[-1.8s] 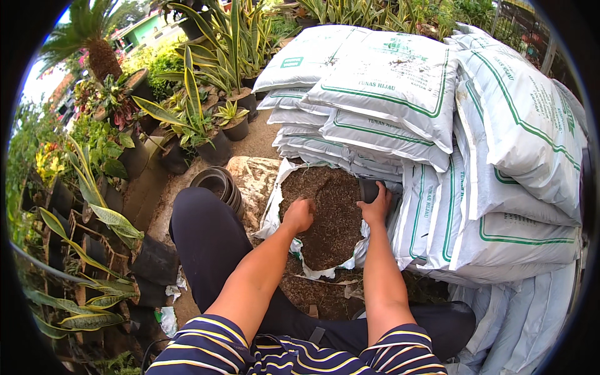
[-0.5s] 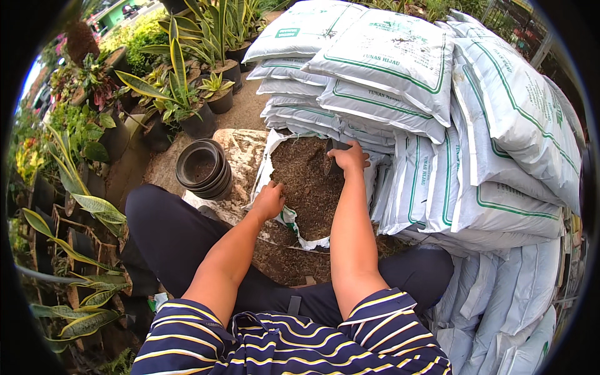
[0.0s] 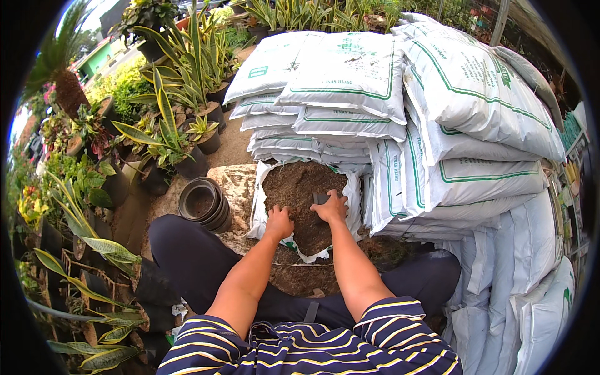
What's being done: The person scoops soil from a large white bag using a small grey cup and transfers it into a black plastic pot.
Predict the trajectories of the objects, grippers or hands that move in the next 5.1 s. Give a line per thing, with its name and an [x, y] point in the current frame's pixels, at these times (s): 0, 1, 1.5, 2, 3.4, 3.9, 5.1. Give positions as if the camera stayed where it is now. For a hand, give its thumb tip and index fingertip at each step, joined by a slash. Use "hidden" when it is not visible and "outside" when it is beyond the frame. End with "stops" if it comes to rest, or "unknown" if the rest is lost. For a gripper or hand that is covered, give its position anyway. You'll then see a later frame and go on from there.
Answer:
small grey plastic cup: [321, 202] [322, 174] [314, 180] [309, 185] [304, 207] [324, 199] [329, 193]
left hand: [292, 225]/[290, 210] [288, 227]/[276, 231] [286, 223]/[285, 221] [291, 227]/[281, 229] [278, 228]/[271, 231] stops
right hand: [313, 209]/[332, 193] [315, 188]/[333, 165] [314, 195]/[320, 170] [299, 186]/[321, 172] [298, 197]/[313, 186] [322, 187]/[336, 183] [332, 176]/[338, 180]

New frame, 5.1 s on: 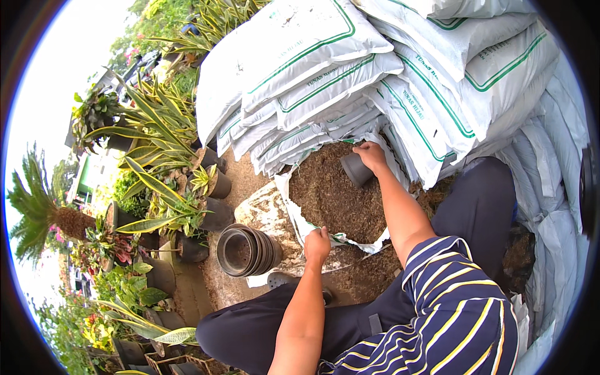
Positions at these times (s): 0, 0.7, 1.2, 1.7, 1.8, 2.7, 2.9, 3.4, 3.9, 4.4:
small grey plastic cup: [357, 168] [338, 205] [331, 188] [358, 172] [358, 180] [337, 190] [347, 172] [354, 162] [351, 178] [372, 184]
left hand: [326, 228]/[325, 235] [337, 232]/[329, 237] [334, 233]/[326, 239] [327, 221]/[325, 229] [327, 218]/[325, 226] [320, 224]/[319, 230] [316, 228]/[315, 231] [334, 227]/[327, 236] [346, 231]/[345, 231] [348, 225]/[347, 224]
right hand: [350, 151]/[359, 149] [338, 223]/[334, 206] [322, 185]/[326, 167] [347, 163]/[355, 152] [344, 170]/[351, 158] [330, 186]/[333, 173] [334, 159]/[342, 151] [348, 173]/[364, 143] [351, 194]/[349, 161] [375, 202]/[372, 166]

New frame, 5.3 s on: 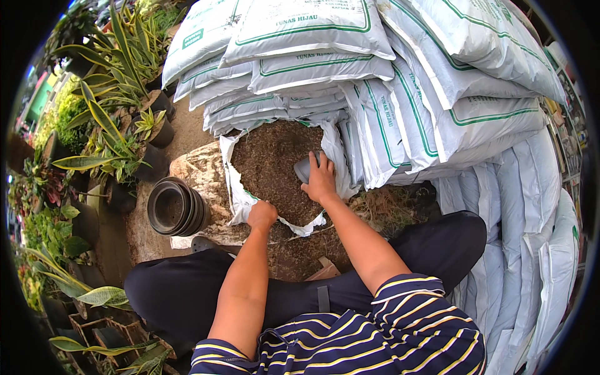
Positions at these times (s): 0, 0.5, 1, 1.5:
small grey plastic cup: [306, 169] [314, 173] [298, 146] [307, 168]
right hand: [304, 186]/[313, 153] [309, 191]/[320, 160] [300, 163]/[305, 130] [296, 177]/[319, 157]

